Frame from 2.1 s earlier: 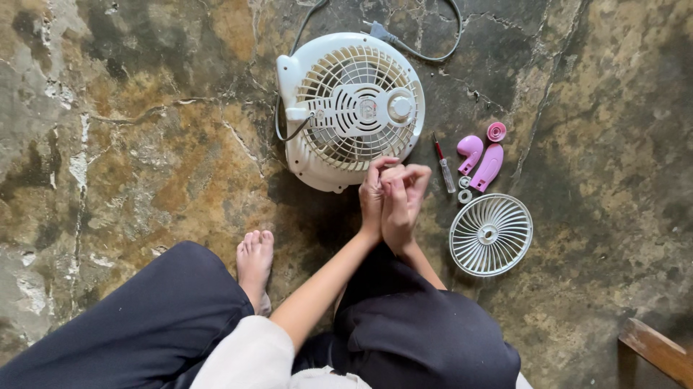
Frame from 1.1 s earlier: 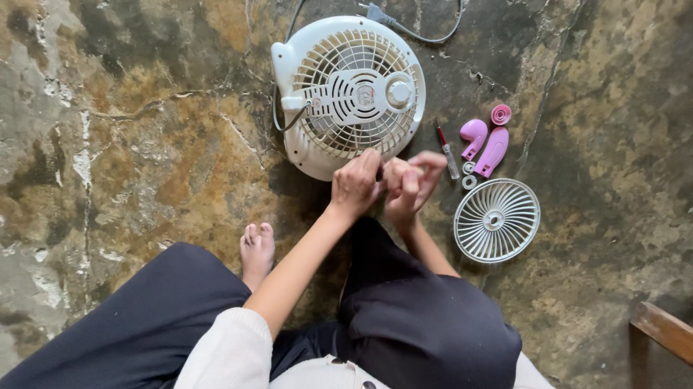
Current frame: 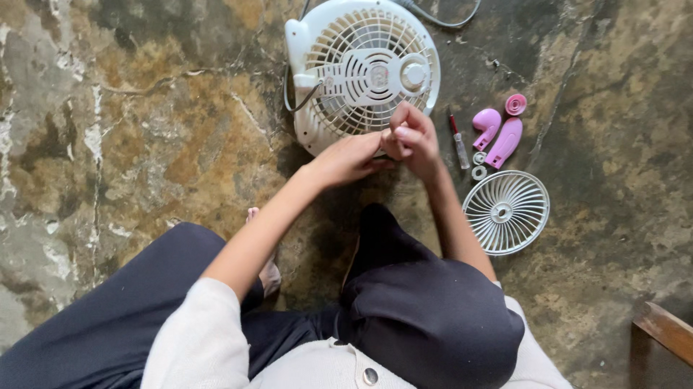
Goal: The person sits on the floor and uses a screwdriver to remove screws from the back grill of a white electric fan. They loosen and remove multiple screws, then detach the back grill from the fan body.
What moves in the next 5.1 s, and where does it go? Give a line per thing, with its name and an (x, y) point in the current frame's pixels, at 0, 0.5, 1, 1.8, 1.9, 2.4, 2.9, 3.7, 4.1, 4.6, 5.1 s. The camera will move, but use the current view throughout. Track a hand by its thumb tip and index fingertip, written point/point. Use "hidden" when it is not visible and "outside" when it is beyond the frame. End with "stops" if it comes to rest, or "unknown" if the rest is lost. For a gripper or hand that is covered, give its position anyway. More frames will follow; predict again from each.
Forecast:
white electric fan: (364, 78) (364, 78) (364, 78) (364, 78) (364, 78) (348, 66) (346, 67) (349, 62) (350, 69) (336, 66) (335, 77)
screwdriver with dark purple handle: hidden (398, 160) (395, 154) (391, 144) (391, 143) (387, 140) (381, 138) hidden hidden (384, 146) (394, 160)
left hand: (389, 167)/(388, 148) (392, 151)/(383, 144) (386, 160)/(388, 152) (379, 141)/(383, 135) (371, 141)/(387, 133) (362, 79)/(351, 40) (376, 93)/(380, 55) (376, 96)/(380, 58) (376, 96)/(381, 60) (373, 100)/(376, 61) (347, 138)/(376, 112)
right hand: (400, 129)/(401, 134) (383, 156)/(400, 153) (380, 130)/(383, 120) (370, 166)/(372, 128) (380, 152)/(412, 142) (366, 164)/(364, 122) (369, 172)/(362, 138) (376, 167)/(367, 122) (407, 158)/(375, 136) (384, 153)/(403, 152) (392, 168)/(410, 167)

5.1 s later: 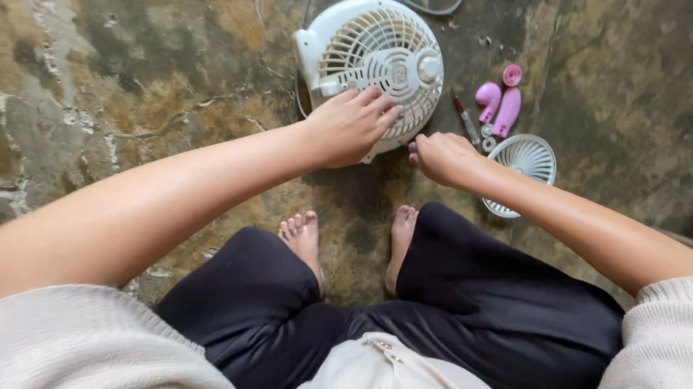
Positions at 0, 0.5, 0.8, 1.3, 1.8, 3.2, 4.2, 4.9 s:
white electric fan: (370, 78) (349, 72) (353, 71) (341, 69) (341, 66) (339, 59) (412, 93) (345, 58)
screwdriver with dark purple handle: (413, 147) (406, 144) (402, 142) (396, 139) hidden (415, 156) (406, 146) (406, 146)
small clear and red screwdriver: (467, 120) (467, 120) (467, 120) (467, 120) (467, 120) (467, 120) hidden (435, 116)
left hand: (368, 135)/(393, 105) (396, 161)/(410, 129) (387, 147)/(401, 134) (376, 142)/(384, 131) (381, 142)/(391, 124) (298, 86)/(277, 73) (385, 160)/(387, 120) (310, 100)/(292, 65)
right hand: (413, 155)/(428, 150) (418, 154)/(414, 142) (407, 152)/(403, 141) (398, 141)/(415, 136) (393, 138)/(386, 126) (408, 138)/(408, 126) (365, 163)/(373, 138) (433, 135)/(443, 125)

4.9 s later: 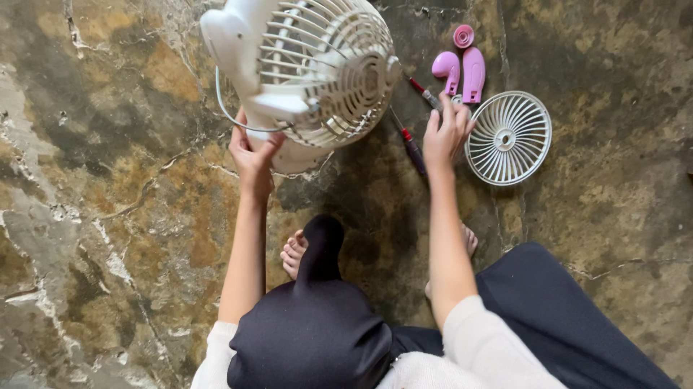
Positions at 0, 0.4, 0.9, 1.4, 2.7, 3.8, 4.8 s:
white electric fan: (305, 78) (299, 83) (315, 94) (316, 96) (307, 97) (312, 96) (311, 102)
small clear and red screwdriver: (429, 97) (443, 76) (384, 141) (375, 142) (362, 146) (365, 138) (374, 126)
left hand: (282, 139)/(256, 101) (269, 142)/(262, 120) (283, 142)/(276, 129) (282, 143)/(275, 129) (283, 146)/(258, 119) (280, 146)/(271, 125) (278, 145)/(269, 130)
right hand: (434, 113)/(443, 99) (446, 94)/(459, 88) (392, 152)/(396, 142) (389, 155)/(386, 147) (379, 161)/(384, 158) (374, 147)/(383, 138) (379, 147)/(393, 150)

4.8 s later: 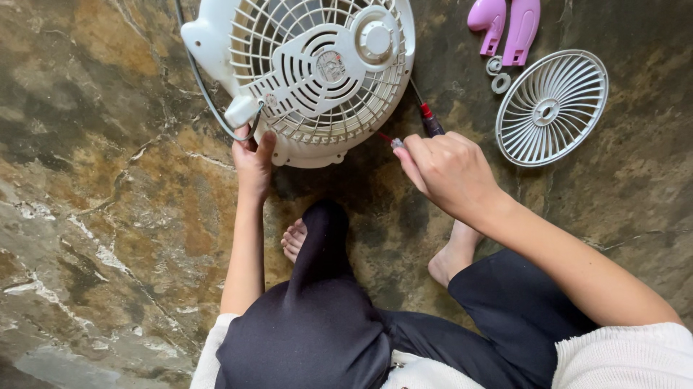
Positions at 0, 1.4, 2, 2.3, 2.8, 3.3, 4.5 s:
white electric fan: (306, 69) (308, 79) (312, 77) (316, 77) (311, 75) (432, 91) (286, 68)
small clear and red screwdriver: (396, 144) (387, 137) (382, 145) (379, 149) (447, 76) hidden (461, 94)
left hand: (270, 131)/(257, 108) (275, 131)/(260, 105) (280, 134)/(255, 103) (281, 133)/(257, 94) (308, 141)/(238, 98) (394, 167)/(408, 149) (243, 119)/(223, 79)
right hand: (399, 152)/(416, 156) (389, 144)/(411, 146) (387, 158)/(388, 155) (420, 142)/(408, 143) (450, 102)/(463, 79) (446, 97)/(457, 74) (464, 110)/(479, 97)

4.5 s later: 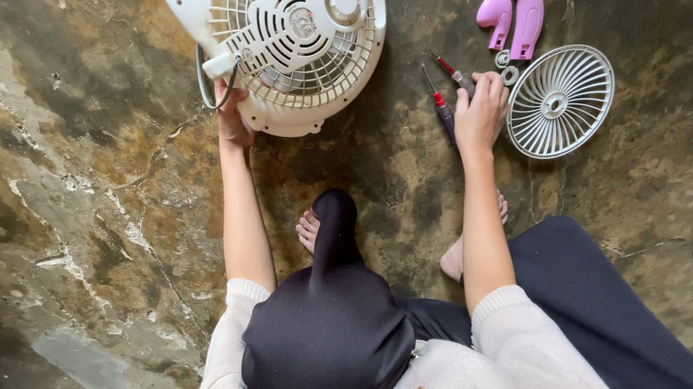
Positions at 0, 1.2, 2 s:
white electric fan: (287, 49) (317, 60) (325, 66)
small clear and red screwdriver: (457, 77) (376, 112) (364, 115)
left hand: (244, 93)/(230, 58) (270, 90)/(264, 63) (273, 100)/(273, 79)
right hand: (460, 93)/(475, 79) (382, 119)/(396, 114) (389, 121)/(387, 121)

